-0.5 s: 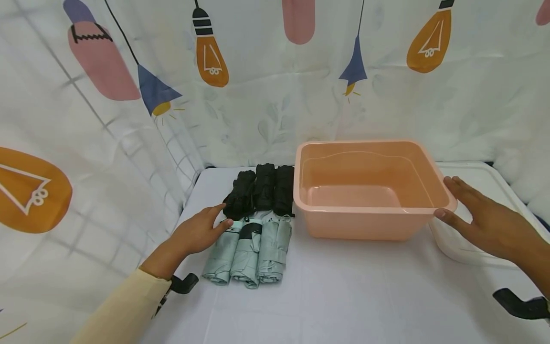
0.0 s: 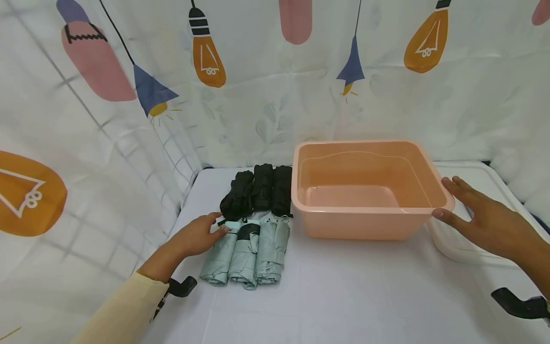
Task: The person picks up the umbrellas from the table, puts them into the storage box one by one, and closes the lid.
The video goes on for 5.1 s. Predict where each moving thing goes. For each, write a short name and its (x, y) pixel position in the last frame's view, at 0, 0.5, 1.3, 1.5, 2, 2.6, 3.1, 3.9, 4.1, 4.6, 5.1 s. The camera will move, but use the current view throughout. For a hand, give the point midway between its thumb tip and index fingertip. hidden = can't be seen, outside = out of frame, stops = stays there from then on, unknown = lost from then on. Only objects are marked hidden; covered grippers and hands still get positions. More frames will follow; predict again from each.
mint green folded umbrella: (220, 253) (220, 253) (220, 253) (220, 253) (220, 253) (220, 251) (221, 252) (220, 251) (220, 248) (222, 240) (224, 233)
left hand: (214, 223) (210, 233) (210, 241) (211, 242) (211, 243) (209, 243) (210, 244) (208, 245) (208, 241) (208, 232) (208, 227)

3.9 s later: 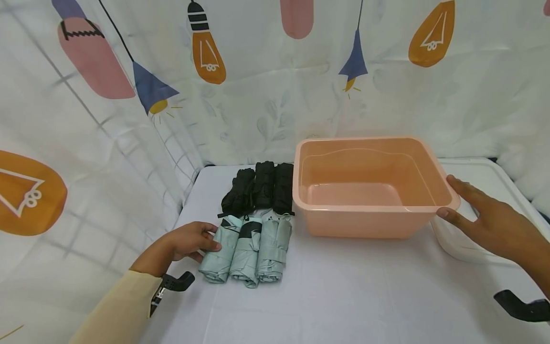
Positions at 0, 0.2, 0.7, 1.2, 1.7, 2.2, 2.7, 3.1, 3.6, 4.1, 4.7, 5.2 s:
mint green folded umbrella: (221, 249) (221, 246) (223, 238) (225, 232) (225, 220) (232, 210) (240, 203) (245, 198) (253, 192) (261, 188) (269, 180) (274, 175)
left hand: (209, 243) (209, 239) (209, 230) (210, 225) (208, 214) (216, 204) (222, 196) (228, 190) (238, 184) (246, 177) (254, 170) (260, 166)

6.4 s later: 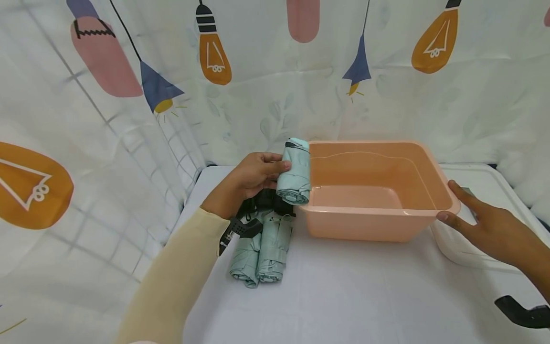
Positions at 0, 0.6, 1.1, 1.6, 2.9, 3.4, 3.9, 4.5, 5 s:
mint green folded umbrella: (295, 171) (299, 171) (333, 197) stops
left hand: (281, 162) (286, 161) (290, 163) (272, 175) (235, 204) (230, 218) (231, 231) (233, 240) (236, 241)

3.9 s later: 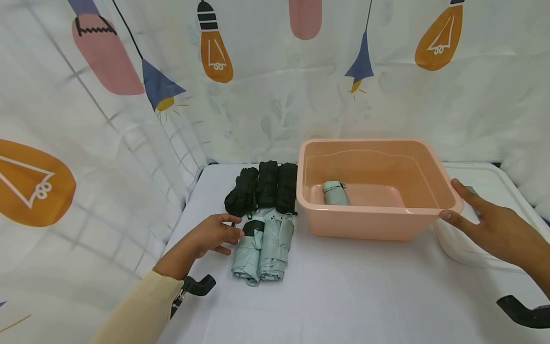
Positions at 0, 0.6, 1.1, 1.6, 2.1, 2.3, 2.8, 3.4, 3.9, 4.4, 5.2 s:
mint green folded umbrella with black band: (248, 250) (248, 250) (249, 250) (252, 251) (253, 252) (252, 250) (249, 236) (252, 220) (257, 209) (258, 197) (271, 183)
left hand: (232, 229) (235, 238) (238, 239) (242, 242) (241, 242) (238, 239) (232, 225) (233, 209) (236, 199) (236, 186) (250, 170)

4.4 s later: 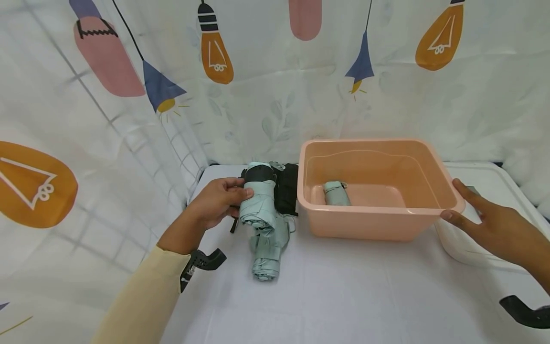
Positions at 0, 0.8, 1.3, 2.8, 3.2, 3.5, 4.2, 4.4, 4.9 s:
mint green folded umbrella with black band: (259, 198) (271, 184) (281, 177) (305, 175) (319, 179) (331, 194) stops
left hand: (237, 186) (251, 170) (262, 163) (288, 162) (291, 165) (291, 165) (277, 177) (271, 182) (263, 195)

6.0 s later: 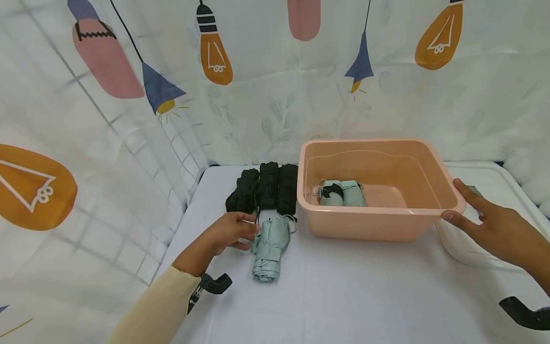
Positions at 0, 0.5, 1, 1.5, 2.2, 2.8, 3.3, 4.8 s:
mint green folded umbrella: (271, 248) (271, 248) (271, 248) (272, 248) (274, 248) (274, 249) (272, 245) (263, 196)
left hand: (249, 225) (250, 233) (253, 239) (256, 244) (260, 242) (257, 241) (255, 237) (244, 187)

